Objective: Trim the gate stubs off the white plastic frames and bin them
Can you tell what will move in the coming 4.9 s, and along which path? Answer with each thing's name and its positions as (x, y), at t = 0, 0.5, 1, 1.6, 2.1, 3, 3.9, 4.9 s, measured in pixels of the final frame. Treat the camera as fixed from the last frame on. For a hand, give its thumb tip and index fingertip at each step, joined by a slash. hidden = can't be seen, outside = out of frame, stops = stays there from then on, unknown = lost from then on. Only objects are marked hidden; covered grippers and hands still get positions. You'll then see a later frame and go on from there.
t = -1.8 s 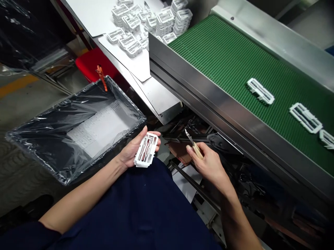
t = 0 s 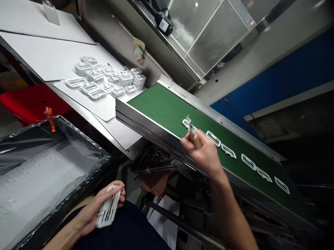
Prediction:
cutting pliers with tan handles: (193, 133) (197, 119) (187, 201) (193, 197) (185, 199) (167, 199) (157, 201) (154, 221)
stack of white plastic frames: (108, 207) (128, 201) (149, 195) (134, 202) (131, 207) (129, 206) (130, 207) (129, 211)
white plastic frame: (187, 124) (192, 122) (176, 208) (159, 198) (156, 198) (143, 231) (131, 236) (130, 243)
right hand: (184, 143)/(185, 143) (190, 128)/(197, 123) (179, 221)/(187, 199) (179, 201)/(179, 200) (170, 202)/(173, 200) (154, 217)/(157, 210) (139, 218)/(144, 212) (166, 224)/(163, 221)

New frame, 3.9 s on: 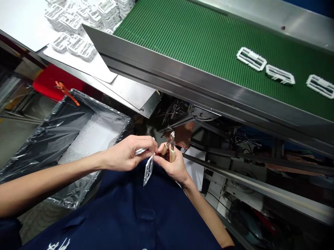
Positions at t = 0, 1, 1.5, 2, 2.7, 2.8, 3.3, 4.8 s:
cutting pliers with tan handles: (171, 146) (170, 161) (180, 150) (176, 137) (175, 150) (175, 151) (177, 140) hidden
stack of white plastic frames: (141, 151) (142, 154) (142, 153) (139, 157) (138, 156) (138, 156) (150, 141) hidden
white plastic frame: (148, 170) (147, 175) (147, 169) (151, 159) (147, 154) (147, 154) (161, 141) hidden
left hand: (153, 155)/(156, 160) (148, 158)/(148, 162) (156, 164)/(155, 158) (158, 150)/(164, 146) (151, 142)/(161, 141) (151, 142)/(162, 141) (168, 136)/(164, 130) unknown
right hand: (153, 158)/(158, 155) (182, 163)/(180, 161) (183, 154)/(188, 158) (169, 144)/(172, 146) (179, 154)/(176, 150) (179, 154)/(176, 152) (166, 147)/(171, 147) unknown

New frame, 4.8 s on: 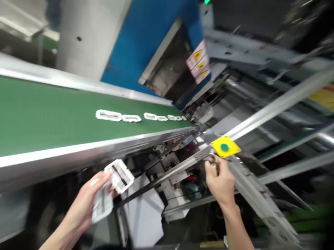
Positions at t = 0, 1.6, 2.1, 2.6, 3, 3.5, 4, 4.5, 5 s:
cutting pliers with tan handles: (214, 164) (210, 157) (201, 157) (189, 155) (141, 171) (87, 245) (100, 105) (92, 131) (68, 214)
stack of white plastic frames: hidden (118, 189) (115, 186) (113, 183) (96, 209) (81, 210) outside outside outside
white plastic frame: hidden (133, 159) (129, 160) (126, 161) (112, 173) (82, 207) hidden hidden hidden
white plastic frame: (109, 115) (109, 115) (109, 115) (109, 115) (109, 115) (109, 115) (100, 117) (90, 160) outside
right hand: (206, 165)/(209, 159) (209, 163)/(214, 155) (213, 166)/(211, 155) (187, 161)/(187, 157) (125, 178)/(130, 177) (98, 224)/(91, 225) (107, 118)/(108, 113) (77, 161)/(83, 149) outside/(69, 231)

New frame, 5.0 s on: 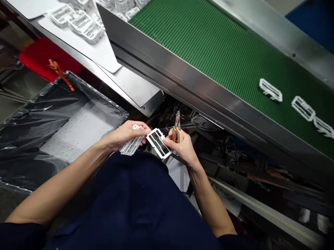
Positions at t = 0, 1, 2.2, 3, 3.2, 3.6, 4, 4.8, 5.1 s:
cutting pliers with tan handles: (177, 128) (159, 154) (155, 155) (163, 150) (161, 151) (162, 152) (167, 141) (175, 138) (178, 139)
stack of white plastic frames: (131, 142) (130, 147) (128, 149) (124, 160) (124, 161) (125, 161) (134, 151) (140, 146) (141, 145)
white plastic frame: (159, 144) (139, 163) (136, 166) (135, 159) (135, 160) (135, 160) (142, 148) (163, 141) (162, 141)
left hand: (153, 132)/(150, 134) (145, 153)/(143, 156) (142, 155)/(138, 155) (140, 144)/(150, 145) (139, 146)/(151, 146) (139, 146)/(152, 148) (145, 133)/(153, 133) (156, 135)/(156, 139) (159, 134)/(156, 138)
right hand: (164, 140)/(170, 137) (155, 160)/(154, 153) (165, 157)/(164, 158) (165, 155)/(164, 149) (165, 155)/(163, 149) (165, 154)/(165, 154) (157, 145)/(161, 149) (169, 146)/(162, 142) (169, 146)/(165, 144)

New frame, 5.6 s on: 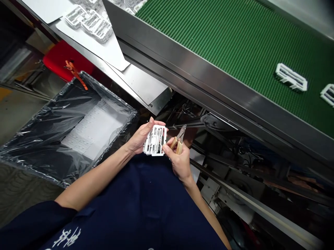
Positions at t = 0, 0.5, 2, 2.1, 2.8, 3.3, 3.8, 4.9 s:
cutting pliers with tan handles: (179, 140) (171, 142) (199, 132) (200, 136) (197, 136) (181, 140) (180, 131) (167, 153)
stack of white plastic frames: (152, 141) (147, 147) (142, 143) (141, 143) (142, 143) (144, 148) (133, 143) (148, 142)
white plastic frame: (159, 140) (149, 146) hidden hidden hidden hidden hidden hidden
white plastic frame: (291, 77) (291, 77) (165, 135) (165, 134) (165, 134) (164, 142) (161, 149) (152, 159)
left hand: (154, 118)/(164, 125) (157, 131)/(158, 132) (155, 127)/(155, 131) (155, 126)/(154, 130) (154, 127)/(154, 131) (161, 136)/(161, 140) (155, 133)/(154, 137) (157, 144)/(156, 147)
right hand: (166, 145)/(169, 146) (168, 145)/(172, 147) (182, 139)/(185, 136) (187, 139)/(189, 138) (183, 140)/(186, 139) (172, 148)/(171, 142) (164, 140)/(170, 140) (159, 155)/(161, 154)

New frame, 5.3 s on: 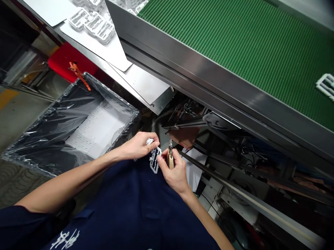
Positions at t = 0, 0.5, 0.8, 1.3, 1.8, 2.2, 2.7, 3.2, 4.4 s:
cutting pliers with tan handles: (170, 154) (177, 152) (177, 152) (179, 154) (179, 155) (182, 151) (182, 149) (184, 145) (175, 151)
stack of white plastic frames: (149, 142) (147, 150) (147, 150) (148, 150) (150, 151) (150, 151) (150, 143) (150, 153) (141, 159)
white plastic frame: (155, 160) (156, 164) (156, 164) (157, 164) (159, 165) (159, 164) (166, 156) (165, 152) (149, 158)
left hand: (160, 144)/(157, 148) (165, 149)/(161, 151) (165, 150)/(159, 152) (167, 151)/(161, 153) (168, 152)/(163, 154) (169, 150)/(165, 151) (168, 140)/(168, 139) (159, 140)/(171, 138) (152, 143)/(165, 148)
right hand: (161, 157)/(164, 155) (183, 155)/(179, 152) (183, 155)/(178, 152) (186, 156)/(182, 153) (188, 157)/(185, 156) (181, 156)/(186, 157) (169, 153)/(173, 153) (168, 147)/(172, 149) (179, 153)/(179, 151)

